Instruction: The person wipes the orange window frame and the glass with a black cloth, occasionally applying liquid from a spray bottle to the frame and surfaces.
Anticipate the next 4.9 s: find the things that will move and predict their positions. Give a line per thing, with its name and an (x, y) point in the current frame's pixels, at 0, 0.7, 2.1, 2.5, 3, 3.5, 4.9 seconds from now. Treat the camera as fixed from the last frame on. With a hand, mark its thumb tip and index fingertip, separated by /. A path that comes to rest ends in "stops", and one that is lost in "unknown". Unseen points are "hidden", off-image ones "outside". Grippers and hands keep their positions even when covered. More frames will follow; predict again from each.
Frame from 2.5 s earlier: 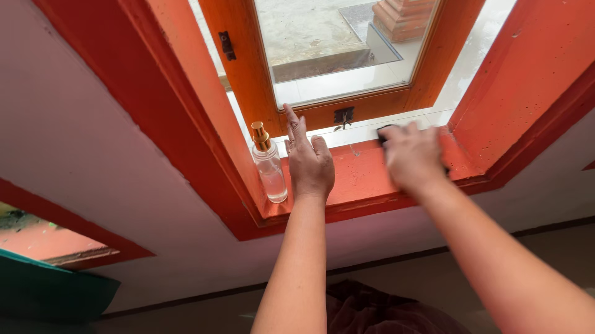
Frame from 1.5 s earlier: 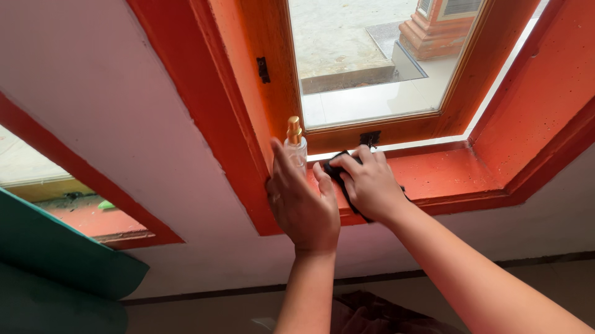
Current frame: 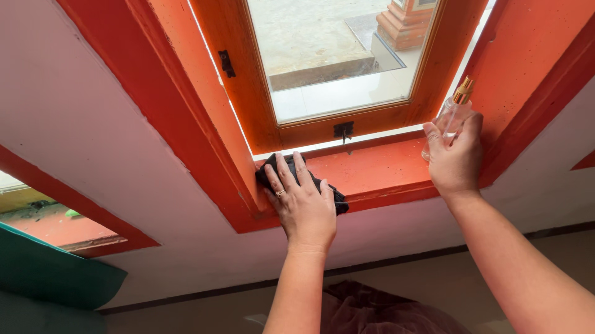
black cloth: (296, 178) (358, 175) (292, 220) (268, 184) (241, 186) (220, 163) (184, 139)
left hand: (324, 182)/(292, 151) (359, 193)/(354, 167) (232, 175)/(169, 152) (233, 172)/(174, 151) (185, 199)/(147, 174) (155, 234)/(96, 212) (74, 260)/outside
right hand: (426, 126)/(448, 114) (421, 174)/(447, 156) (313, 217)/(285, 200) (279, 206)/(262, 185) (267, 211)/(236, 179) (251, 194)/(218, 178) (210, 158)/(174, 153)

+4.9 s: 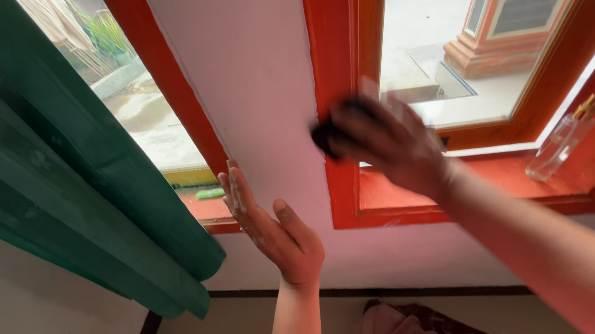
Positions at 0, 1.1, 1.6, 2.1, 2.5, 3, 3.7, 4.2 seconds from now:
black cloth: (342, 128) (368, 154) (366, 144) (410, 127) (359, 154) (400, 188) (408, 172) (462, 161)
left hand: (275, 201)/(235, 172) (373, 145)/(333, 117) (364, 121)/(331, 98) (341, 137)/(316, 99) (338, 148)/(323, 112) (362, 178)/(348, 139) (369, 178)/(357, 137) (388, 173)/(381, 141)
right hand: (357, 145)/(334, 137) (366, 182)/(367, 151) (363, 166)/(362, 132) (429, 128)/(405, 121) (362, 175)/(344, 150) (419, 205)/(396, 189) (414, 185)/(401, 166) (468, 170)/(456, 155)

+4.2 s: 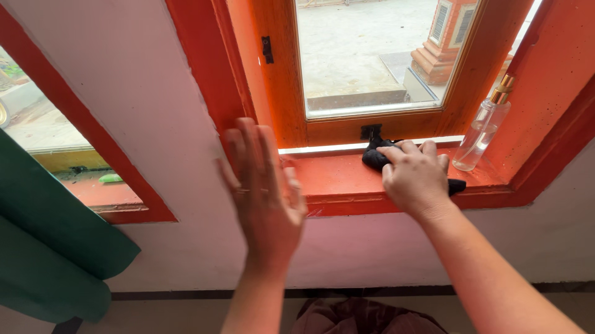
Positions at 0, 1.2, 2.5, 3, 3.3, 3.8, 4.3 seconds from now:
black cloth: (386, 156) outside (538, 117) outside outside outside (565, 109)
clear spray bottle with gold cap: (482, 130) (482, 130) (435, 120) (494, 162) (470, 97) (409, 106) (353, 114)
left hand: (287, 165)/(264, 126) (379, 149)/(367, 121) (446, 132)/(434, 90) (509, 136)/(506, 79) (485, 113)/(500, 57) (455, 111)/(457, 60) (367, 118)/(347, 89)
right hand: (390, 166)/(382, 150) outside (561, 141)/(534, 106) outside outside outside (502, 126)/(515, 112)

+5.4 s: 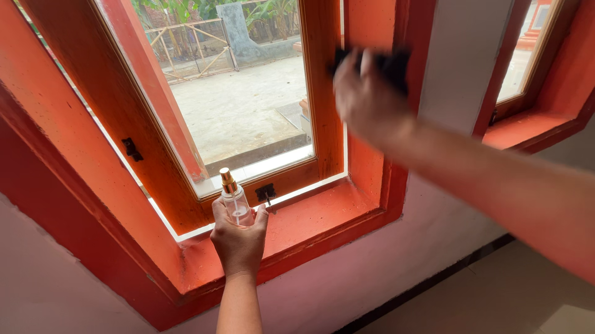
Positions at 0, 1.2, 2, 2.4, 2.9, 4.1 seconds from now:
black cloth: (383, 69) (377, 53) (388, 68) (391, 168) (384, 196) hidden
left hand: (263, 208)/(238, 203) (262, 203)/(230, 194) stops
right hand: (357, 104)/(351, 79) (355, 89)/(348, 69) (402, 100)/(373, 83) (402, 189)/(389, 167) (379, 206)/(358, 196) (356, 54)/(358, 31)

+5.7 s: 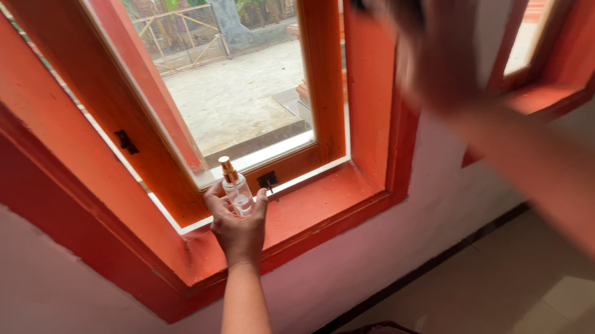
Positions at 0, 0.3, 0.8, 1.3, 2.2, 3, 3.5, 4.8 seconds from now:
black cloth: (364, 6) (388, 163) (380, 182) (332, 176) (316, 182) (252, 233) (278, 210) (307, 123)
clear spray bottle with gold cap: (237, 191) (237, 188) (236, 188) (237, 187) (212, 196) (183, 212) (186, 214) (194, 231)
wooden window sash with glass pane: (218, 91) (218, 91) (218, 91) (218, 91) (218, 91) (218, 91) (218, 91) (231, 112)
left hand: (262, 191)/(223, 182) (262, 190)/(205, 176) (261, 191)/(212, 176) (257, 189)/(237, 187) (228, 196)/(212, 192) (200, 218)/(177, 213) (204, 217)/(176, 215) (255, 158)/(221, 137)
right hand: (402, 60)/(384, 30) (393, 174)/(367, 172) (383, 200)/(360, 181) (344, 192)/(325, 177) (325, 202)/(308, 185) (274, 247)/(247, 237) (297, 230)/(272, 216) (319, 137)/(303, 119)

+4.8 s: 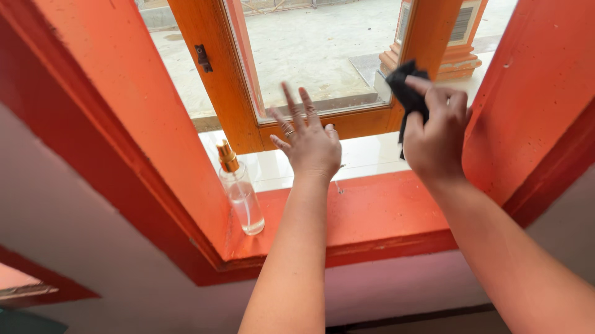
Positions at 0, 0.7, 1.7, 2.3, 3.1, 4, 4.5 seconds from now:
black cloth: (409, 95) (367, 89) (351, 93) (367, 102) (361, 115) (365, 112) (374, 107)
wooden window sash with glass pane: (316, 60) (313, 60) (315, 71) (316, 91) (311, 76) (314, 72) (315, 73)
left hand: (327, 125)/(295, 90) (285, 118)/(244, 111) (279, 122)/(246, 111) (279, 122)/(247, 114) (301, 115)/(311, 126) (334, 125)/(311, 130) (329, 125)/(324, 127)
right hand: (419, 116)/(406, 88) (362, 113)/(361, 87) (362, 111)/(349, 95) (373, 120)/(367, 95) (364, 118)/(368, 96) (367, 115)/(369, 95) (379, 113)/(384, 93)

